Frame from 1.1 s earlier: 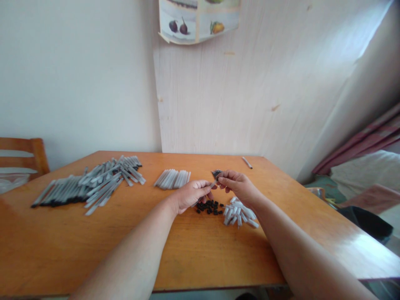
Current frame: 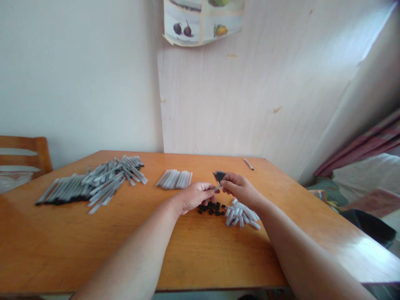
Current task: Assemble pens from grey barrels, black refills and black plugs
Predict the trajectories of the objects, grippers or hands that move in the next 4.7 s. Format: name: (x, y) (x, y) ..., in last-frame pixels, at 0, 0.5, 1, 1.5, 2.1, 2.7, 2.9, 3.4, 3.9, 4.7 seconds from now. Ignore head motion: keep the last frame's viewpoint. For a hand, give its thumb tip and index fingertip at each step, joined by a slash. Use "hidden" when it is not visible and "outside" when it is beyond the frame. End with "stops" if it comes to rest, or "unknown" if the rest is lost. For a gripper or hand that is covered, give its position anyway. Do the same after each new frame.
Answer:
grey pen barrel: (211, 189) (211, 190) (211, 187) (212, 189) (213, 190) (212, 187) (212, 186) (213, 181) (219, 223) outside
left hand: (217, 192)/(220, 194) (220, 194)/(221, 195) (217, 189)/(219, 193) (219, 193)/(221, 193) (220, 194)/(221, 195) (218, 191)/(221, 192) (218, 191)/(221, 190) (223, 188)/(224, 186) (231, 214)/(233, 219) outside
right hand: (222, 183)/(224, 187) (221, 181)/(226, 191) (226, 176)/(223, 180) (222, 180)/(225, 188) (221, 179)/(228, 190) (222, 179)/(225, 188) (222, 178)/(223, 185) (224, 175)/(229, 187) (243, 198)/(240, 204) (237, 294)/(238, 298)

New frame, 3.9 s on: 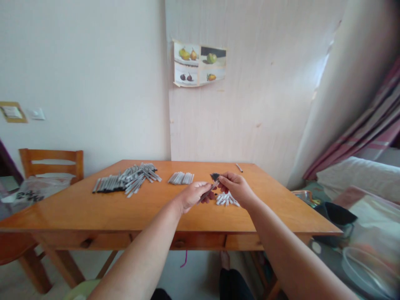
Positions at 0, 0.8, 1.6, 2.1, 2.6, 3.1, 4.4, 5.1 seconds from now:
grey pen barrel: (208, 192) (195, 229) (194, 233) (198, 238) (199, 235) (190, 227) (191, 202) (199, 204)
translucent pen cap: hidden hidden hidden hidden hidden hidden (231, 208) (213, 221)
left hand: (214, 185)/(217, 192) (194, 224)/(201, 233) (195, 230)/(200, 238) (202, 235)/(204, 242) (205, 234)/(202, 240) (195, 226)/(194, 229) (196, 200)/(193, 201) (202, 200)/(198, 201)
right hand: (220, 177)/(220, 183) (210, 204)/(213, 213) (210, 205)/(209, 215) (212, 211)/(216, 218) (209, 211)/(213, 218) (238, 200)/(236, 200) (235, 210)/(234, 208) (216, 221)/(215, 228)

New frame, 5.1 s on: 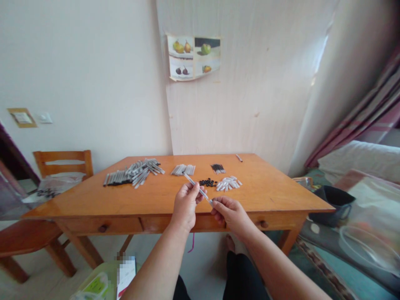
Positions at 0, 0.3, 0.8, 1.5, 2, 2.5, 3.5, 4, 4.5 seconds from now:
grey pen barrel: (198, 188) (198, 188) (199, 189) (201, 189) (202, 189) (202, 189) (207, 183) (211, 181) (215, 177)
left hand: (200, 184)/(198, 186) (201, 185)/(199, 187) (201, 186)/(201, 188) (207, 188)/(205, 191) (208, 188)/(206, 191) (208, 188)/(207, 191) (212, 183)/(211, 183) (208, 184)/(211, 183) (209, 177)/(212, 174)
right hand: (214, 202)/(214, 209) (213, 201)/(212, 208) (212, 201)/(211, 207) (212, 205)/(213, 210) (214, 205)/(213, 209) (215, 205)/(214, 208) (219, 195)/(217, 197) (225, 176)/(222, 178) (225, 179)/(225, 183)

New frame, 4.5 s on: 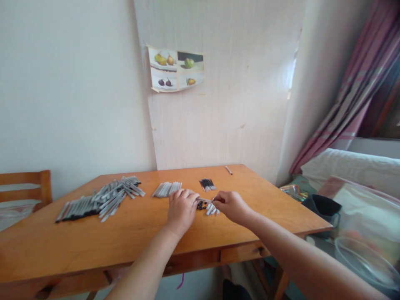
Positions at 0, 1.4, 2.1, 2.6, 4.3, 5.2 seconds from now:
grey pen barrel: (205, 200) (234, 169) (230, 168) stops
left hand: (197, 201)/(201, 197) (187, 187)/(186, 183) (187, 188)/(186, 185) (187, 188)/(186, 185) (171, 182)/(171, 181) (183, 196)/(183, 194)
right hand: (216, 202)/(216, 207) (241, 175)/(241, 176) (235, 174)/(236, 176) (236, 173)/(236, 175) (238, 175)/(238, 175) (227, 176)/(226, 175)

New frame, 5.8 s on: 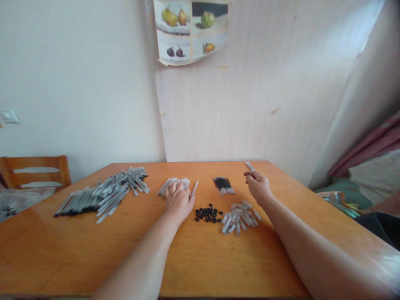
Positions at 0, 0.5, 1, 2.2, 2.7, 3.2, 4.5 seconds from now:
grey pen barrel: (194, 189) (198, 189) (212, 190) (194, 187) (196, 190) (196, 191) (195, 186)
black pen refill: hidden hidden hidden hidden hidden (230, 185) (209, 182)
left hand: (194, 197)/(190, 198) (190, 195)/(191, 196) (203, 193)/(204, 194) (197, 182)/(199, 184) (201, 186)/(201, 191) (200, 186)/(199, 193) (195, 190)/(199, 188)
right hand: (248, 177)/(244, 174) (242, 178)/(237, 176) (224, 189)/(219, 181) (237, 183)/(236, 187) (233, 190)/(236, 192) (236, 190)/(237, 192) (236, 179)/(242, 186)

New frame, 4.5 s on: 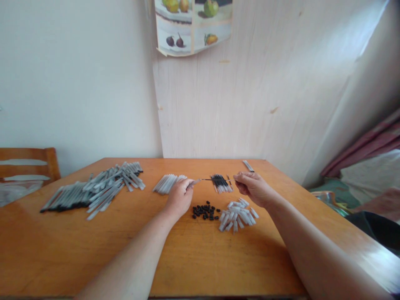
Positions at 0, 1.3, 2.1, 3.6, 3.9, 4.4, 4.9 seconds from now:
grey pen barrel: (193, 183) (199, 189) (198, 189) (204, 192) stops
small black plug: hidden hidden (218, 209) (214, 191) (213, 190) stops
left hand: (192, 187)/(197, 185) (197, 193)/(203, 191) (198, 192)/(202, 190) (199, 196)/(206, 194) (199, 196)/(206, 195) (199, 198)/(207, 196) (206, 197)/(209, 197)
right hand: (235, 177)/(241, 184) (225, 185)/(228, 192) (220, 210)/(220, 211) (216, 194)/(214, 192) (216, 194)/(214, 192) stops

